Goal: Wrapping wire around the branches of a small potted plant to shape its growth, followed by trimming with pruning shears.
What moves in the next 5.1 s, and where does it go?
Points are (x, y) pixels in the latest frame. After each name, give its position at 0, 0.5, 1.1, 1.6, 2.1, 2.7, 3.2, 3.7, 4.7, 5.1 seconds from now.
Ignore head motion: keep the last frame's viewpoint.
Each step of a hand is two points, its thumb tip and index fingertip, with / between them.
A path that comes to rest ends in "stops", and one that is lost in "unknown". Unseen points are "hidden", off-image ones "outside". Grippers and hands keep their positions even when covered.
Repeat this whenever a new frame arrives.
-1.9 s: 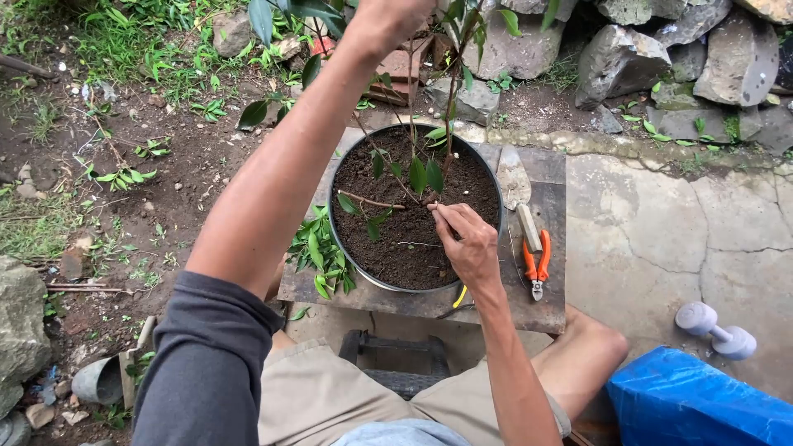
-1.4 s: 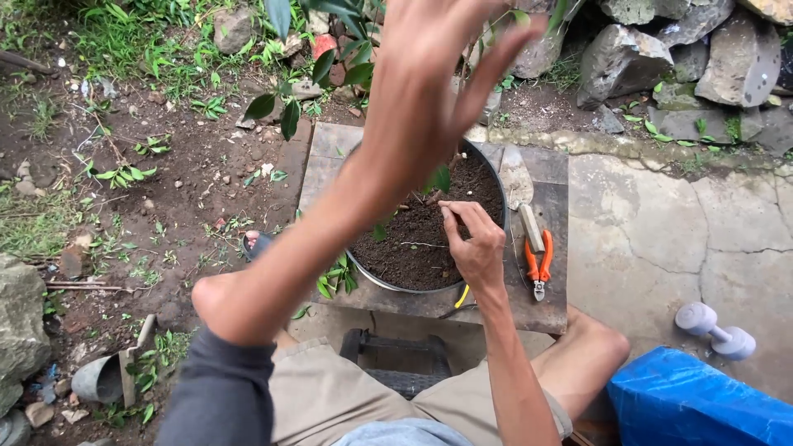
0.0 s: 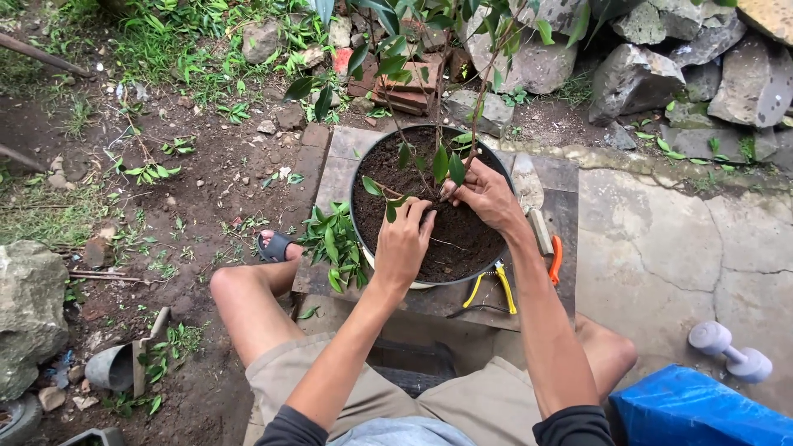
thin silver wire: hidden hidden hidden (467, 191) (467, 190) (481, 196) (516, 268) (525, 256) (529, 259) (519, 269)
left hand: (435, 214)/(430, 205) (443, 210)/(436, 202) (445, 206)/(439, 211) (444, 207)/(435, 213) (446, 207)/(439, 216) (446, 208)/(442, 218) (449, 207)/(444, 216) (443, 210)/(444, 198) (450, 207)/(442, 208) (447, 207)/(444, 213)
right hand: (449, 186)/(449, 172) (444, 190)/(441, 185) (448, 188)/(444, 181) (461, 178)/(460, 178) (463, 179)/(462, 176) (470, 195)/(476, 194) (462, 211)/(467, 217) (468, 207)/(473, 210) (467, 210)/(471, 213) (465, 211)/(468, 215)

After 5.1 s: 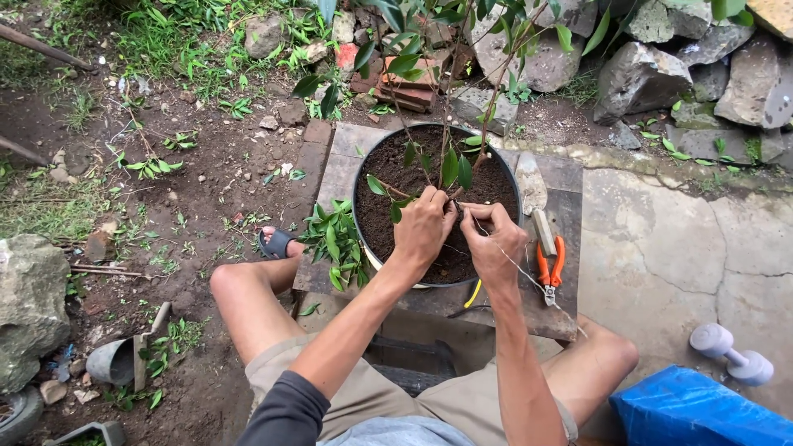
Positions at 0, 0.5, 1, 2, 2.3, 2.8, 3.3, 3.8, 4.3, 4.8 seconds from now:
thin silver wire: (520, 269) (508, 299) (488, 261) (455, 196) (446, 192) (458, 194) (451, 196) (449, 193) stops
right hand: (467, 209)/(470, 214) (456, 221)/(461, 217) (451, 206)/(459, 203) (454, 203)/(459, 198) (443, 196)/(446, 197) (465, 203)/(462, 195) (453, 201)/(455, 192) (445, 201)/(452, 191) (448, 197)/(455, 182) (449, 197)/(443, 178)

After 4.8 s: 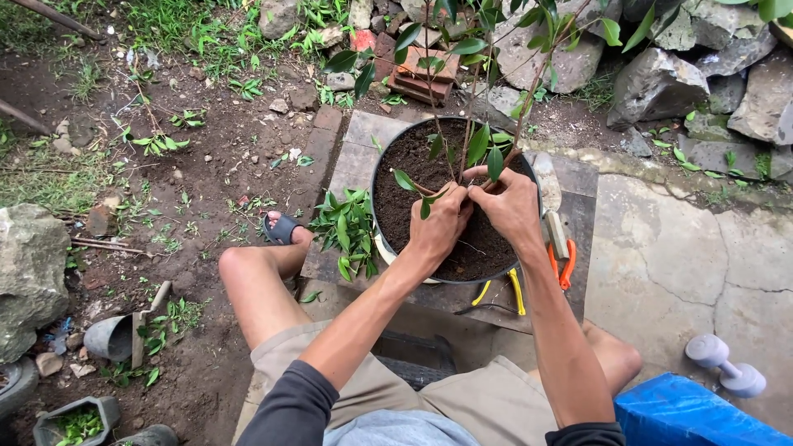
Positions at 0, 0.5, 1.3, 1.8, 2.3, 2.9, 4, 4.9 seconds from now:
thin silver wire: (472, 185) (475, 186) (485, 175) (505, 168) (505, 183) (507, 191) (500, 210) (469, 183)
left hand: (472, 210)/(466, 209) (470, 205)/(464, 207) (470, 205)/(465, 208) (472, 203)/(466, 209) (471, 201)/(468, 203) (478, 199)/(481, 189) (475, 197)/(479, 187) (472, 204)/(475, 205)
right hand: (471, 194)/(467, 175) (473, 186)/(467, 180) (476, 155)/(472, 149) (505, 166)/(502, 160) (517, 185)/(513, 179) (516, 189)/(513, 183) (489, 204)/(493, 201) (469, 184)/(478, 188)

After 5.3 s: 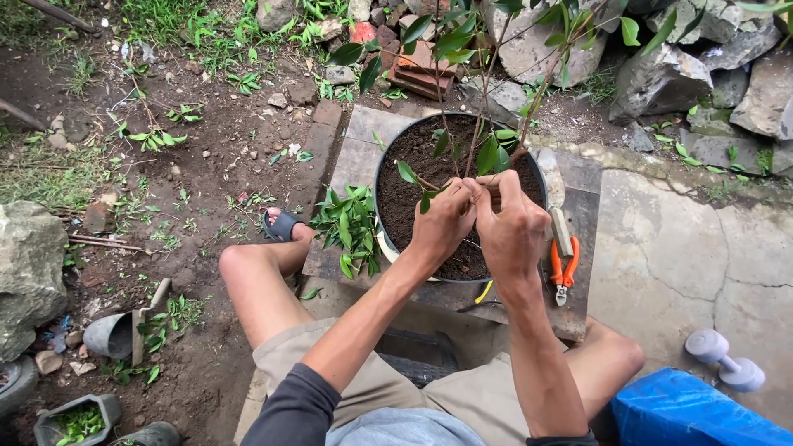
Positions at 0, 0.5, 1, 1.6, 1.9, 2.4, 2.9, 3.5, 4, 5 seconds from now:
thin silver wire: (471, 181) (494, 182) (489, 182) (490, 182) (490, 181) (490, 180) (497, 172) (481, 145) (488, 122) (489, 116)
left hand: (475, 202)/(472, 209) (488, 196)/(488, 189) (483, 190)/(484, 186) (482, 186)/(485, 188) (482, 183)/(483, 186) (475, 183)/(480, 188) (475, 184)/(480, 186) (475, 186)/(479, 185) (475, 184)/(479, 184) (486, 195)/(480, 177)
right hand: (466, 182)/(481, 188) (504, 187)/(514, 177) (493, 179)/(499, 173) (495, 179)/(499, 171) (497, 180)/(499, 172) (495, 179)/(496, 175) (503, 174)/(489, 170) (464, 147)/(465, 122) (459, 140)/(455, 126) (479, 129)/(477, 114)

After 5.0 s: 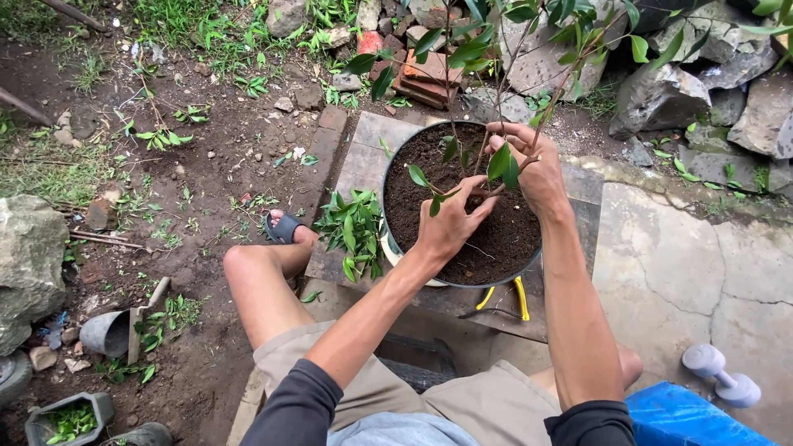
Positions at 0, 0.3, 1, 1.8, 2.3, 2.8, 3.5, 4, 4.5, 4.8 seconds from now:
thin silver wire: (501, 124) (504, 129) (533, 147) (549, 170) (597, 190) (523, 208) (497, 192) (482, 184) (473, 176) (473, 169)
left hand: (495, 201)/(489, 183) (494, 202)/(490, 184) (493, 202)/(495, 192) (495, 201)/(498, 193) (495, 200)/(500, 194) (497, 200)/(505, 190) (492, 203)/(498, 197) (487, 203)/(487, 208) stops
right hand: (490, 136)/(489, 122) (501, 140)/(501, 125) (526, 148)/(519, 143) (550, 169)/(543, 164) (554, 191)/(547, 186) (534, 209)/(529, 202) (500, 196)/(495, 196) (486, 190)/(482, 184) (481, 184)/(485, 183) (483, 182)/(485, 184)

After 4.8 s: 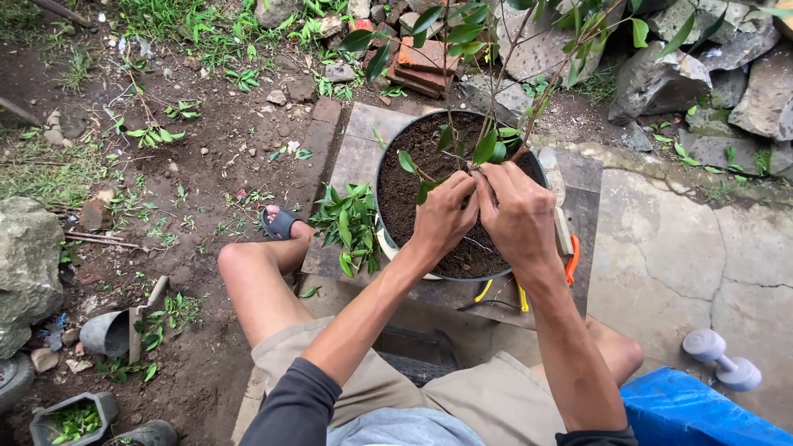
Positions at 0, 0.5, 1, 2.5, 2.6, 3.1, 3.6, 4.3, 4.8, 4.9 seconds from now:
thin silver wire: (466, 161) (497, 181) (496, 181) (494, 184) (494, 183) (492, 186) (492, 186) (492, 184) (502, 174) (504, 169)
left hand: (483, 192)/(480, 203) (489, 186)/(486, 197) (488, 183)/(489, 193) (491, 167)/(486, 157) (489, 169)/(484, 165) (480, 177)/(484, 164) (474, 176)/(488, 157) (477, 175)/(488, 158) (497, 193)/(491, 159) (498, 192)/(491, 158)
right hand: (475, 175)/(478, 176) (512, 174)/(512, 168) (503, 179)/(501, 174) (499, 183)/(498, 175) (499, 183)/(499, 176) (499, 185)/(497, 176) (499, 183)/(498, 173) (498, 185)/(497, 176) (514, 160)/(504, 150) (514, 139)/(504, 131)

